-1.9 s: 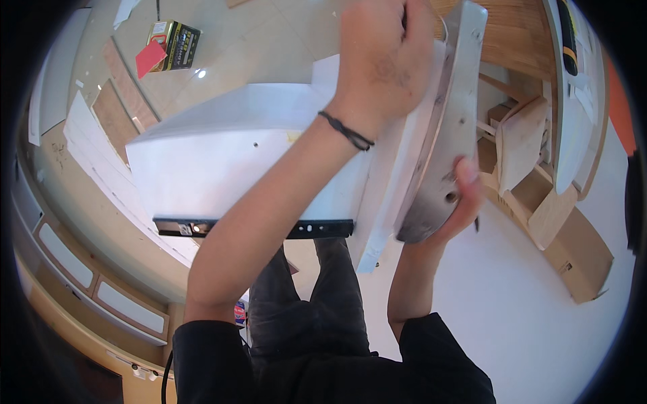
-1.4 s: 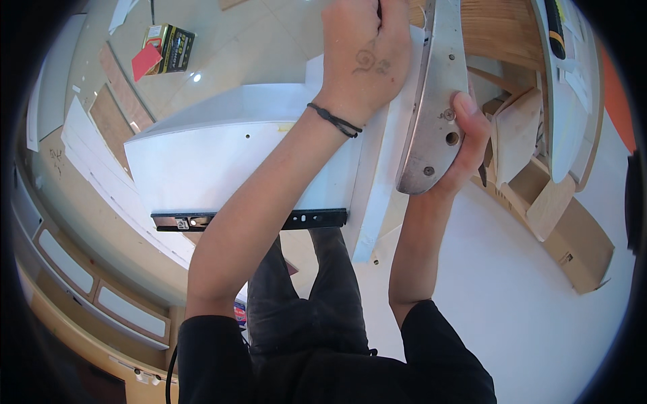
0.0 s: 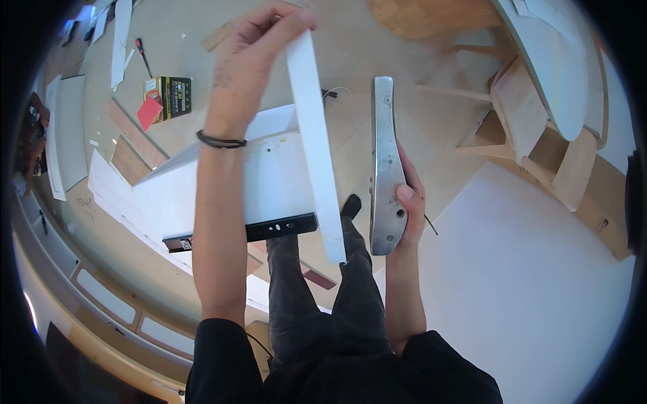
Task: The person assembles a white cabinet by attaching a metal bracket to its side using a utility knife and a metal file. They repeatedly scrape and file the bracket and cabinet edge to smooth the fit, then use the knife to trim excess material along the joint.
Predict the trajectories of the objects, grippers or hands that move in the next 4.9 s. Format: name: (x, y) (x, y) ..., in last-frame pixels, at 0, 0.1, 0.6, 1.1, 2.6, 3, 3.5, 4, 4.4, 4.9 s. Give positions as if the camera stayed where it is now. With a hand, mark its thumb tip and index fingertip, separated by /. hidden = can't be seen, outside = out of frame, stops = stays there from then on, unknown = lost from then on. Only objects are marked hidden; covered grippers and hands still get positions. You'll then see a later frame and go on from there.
white drawer with black slide rail: (255, 187) (257, 186) (260, 189) (229, 170) (224, 167) (219, 167) (232, 166) (260, 181) (256, 180) (228, 163)
metal hand plane: (387, 167) (384, 181) (345, 184) (368, 179) (371, 68) (363, 58) (374, 116) (345, 188) (343, 167) (345, 71)
left hand: (295, 20)/(301, 35) (287, 6)/(292, 21) (269, 14)/(288, 35) (280, 2)/(287, 37) (301, 14)/(295, 47) (293, 16)/(290, 48) (279, 28)/(289, 57) (263, 10)/(273, 39) (268, 12)/(279, 40) (276, 9)/(278, 44)
right hand: (404, 185)/(391, 142) (399, 204)/(385, 159) (376, 233)/(352, 165) (381, 228)/(360, 161) (387, 91)/(371, 58) (389, 62)/(364, 44) (392, 144)/(377, 97) (373, 239)/(355, 170) (373, 218)/(354, 151) (367, 91)/(351, 52)

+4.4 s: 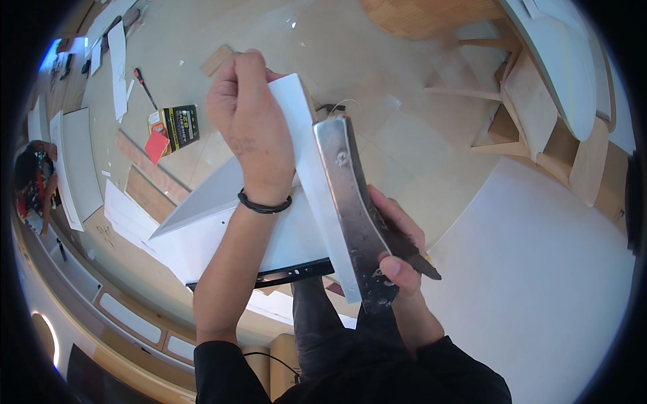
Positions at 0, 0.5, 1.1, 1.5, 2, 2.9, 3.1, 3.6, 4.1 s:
white drawer with black slide rail: (268, 227) (237, 216) (239, 220) (236, 230) (276, 225) (278, 229) (277, 228) (284, 224) (263, 277)
metal hand plane: (354, 210) (344, 112) (359, 109) (359, 78) (407, 214) (396, 265) (397, 266) (388, 207) (434, 202)
left hand: (251, 52)/(269, 82) (258, 48)/(268, 89) (269, 46)/(273, 87) (277, 73)/(286, 113) (265, 18)/(304, 80) (263, 8)/(308, 45) (279, 19)/(302, 41) (271, 42)/(272, 41) (430, 290)/(466, 268)
right hand: (385, 265)/(364, 187) (369, 144)/(350, 83) (375, 146)/(358, 86) (376, 90)/(347, 65) (426, 252)/(409, 186) (404, 311)/(387, 244) (404, 314)/(386, 242) (404, 250)/(381, 173) (472, 212)/(428, 175)

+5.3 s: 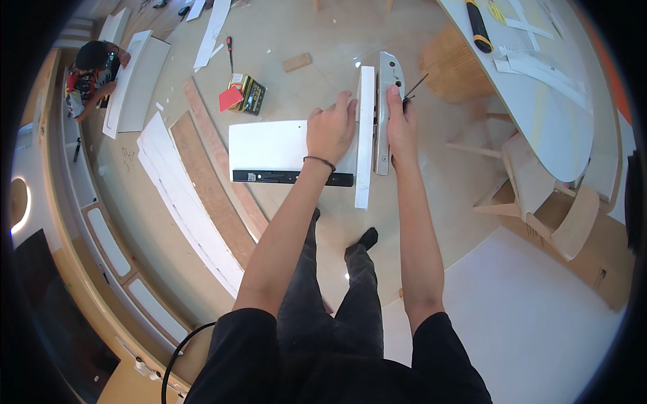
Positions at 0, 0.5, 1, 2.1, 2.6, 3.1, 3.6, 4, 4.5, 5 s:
metal hand plane: (387, 111) (392, 102) (395, 123) (392, 166) (383, 212) (387, 146) (388, 170) (394, 187) (393, 172) (390, 187)
right hand: (394, 86)/(386, 99) (385, 81)/(388, 91) (387, 102)/(391, 107) (388, 154)/(394, 148) (385, 199)/(384, 191) (389, 127)/(385, 131) (387, 156)/(387, 150) (394, 174)/(395, 166) (391, 155)/(394, 148) (388, 180)/(390, 173)

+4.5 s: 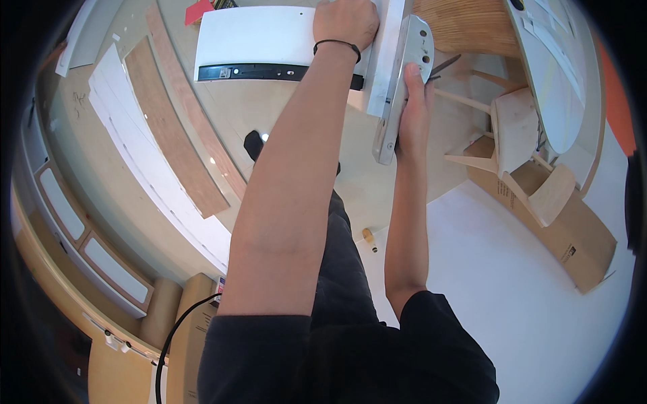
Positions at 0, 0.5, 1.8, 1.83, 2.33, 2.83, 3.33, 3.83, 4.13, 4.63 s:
metal hand plane: (405, 86) (400, 102) (445, 232) (448, 229) (493, 144) (495, 100) (487, 95) (493, 107) (492, 112) (467, 100)
left hand: (364, 6)/(356, 9) (363, 4)/(354, 6) (367, 88)/(340, 82) (372, 86)/(344, 77) (347, 96)/(323, 80) (285, 100)/(289, 100) (345, 102)/(329, 99) (367, 27)/(344, 27) outside outside
right hand: (413, 64)/(405, 63) (405, 91)/(397, 88) (453, 226)/(444, 225) (458, 222)/(448, 219) (499, 122)/(484, 137) (502, 81)/(480, 83) (496, 75)/(471, 77) (501, 89)/(476, 89) (501, 91)/(478, 91) (470, 80)/(452, 90)

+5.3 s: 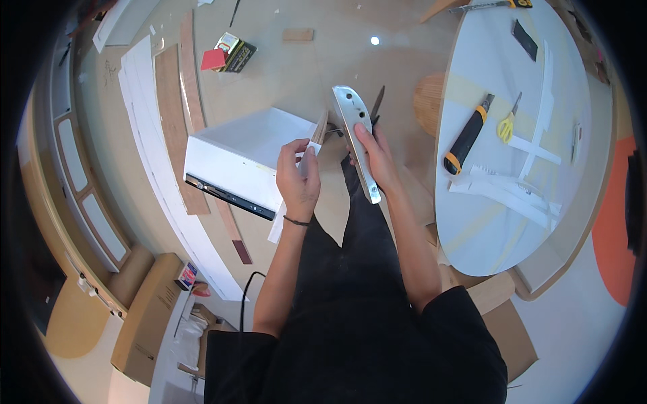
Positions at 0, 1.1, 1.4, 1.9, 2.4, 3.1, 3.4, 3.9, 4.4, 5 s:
white drawer with black slide rail: (253, 165) (250, 172) (251, 172) (250, 172) (249, 171) (248, 172) (249, 173) (265, 184) (260, 168) (255, 161)
metal hand plane: (357, 139) (317, 125) (304, 125) (298, 126) (301, 124) (300, 127) (301, 126) (192, 177) (210, 169) (222, 177)
left hand: (314, 150)/(307, 141) (326, 155)/(314, 144) (330, 152)/(314, 142) (330, 151)/(314, 141) (329, 154)/(314, 141) (330, 153)/(315, 140) (330, 152)/(315, 140) (337, 141)/(331, 137) (332, 142)/(329, 137) (314, 148)/(310, 141)
right hand: (357, 125)/(352, 127) (304, 111)/(312, 111) (289, 113)/(303, 112) (285, 118)/(297, 113) (289, 115)/(300, 112) (288, 120)/(297, 112) (291, 118)/(298, 109) (205, 184)/(205, 155) (212, 176)/(210, 153) (431, 104)/(462, 99)

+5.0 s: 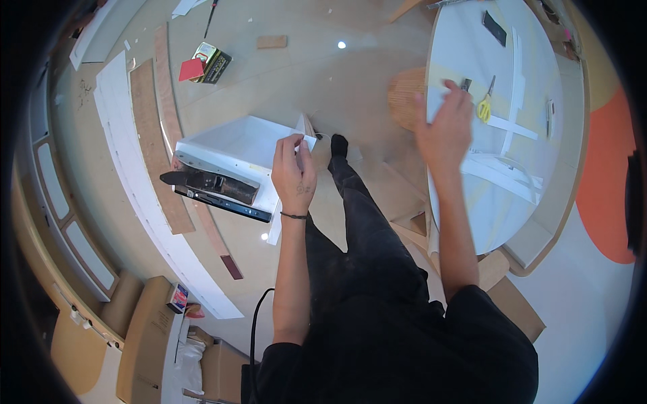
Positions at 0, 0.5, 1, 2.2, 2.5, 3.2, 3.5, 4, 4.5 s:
white drawer with black slide rail: (245, 164) (247, 150) (251, 138) (255, 131) (253, 131) stops
black and orange utility knife: (463, 93) (448, 128) (339, 170) (346, 175) (347, 175) (351, 175) (350, 173) (346, 170) (355, 176)
left hand: (305, 144)/(300, 138) (302, 141)/(299, 131) (305, 151)/(301, 136) (304, 159)/(301, 134) (305, 159)/(301, 133) (308, 157)/(301, 132) (311, 159)/(301, 133) (310, 162)/(301, 134) (310, 156)/(301, 133)
right hand: (416, 91)/(444, 84) (448, 119)/(466, 103) (334, 171)/(339, 162) (338, 180)/(334, 167) (340, 180)/(336, 166) (341, 177)/(341, 167) (340, 176)/(341, 166) (334, 172)/(337, 162) (343, 177)/(344, 166)

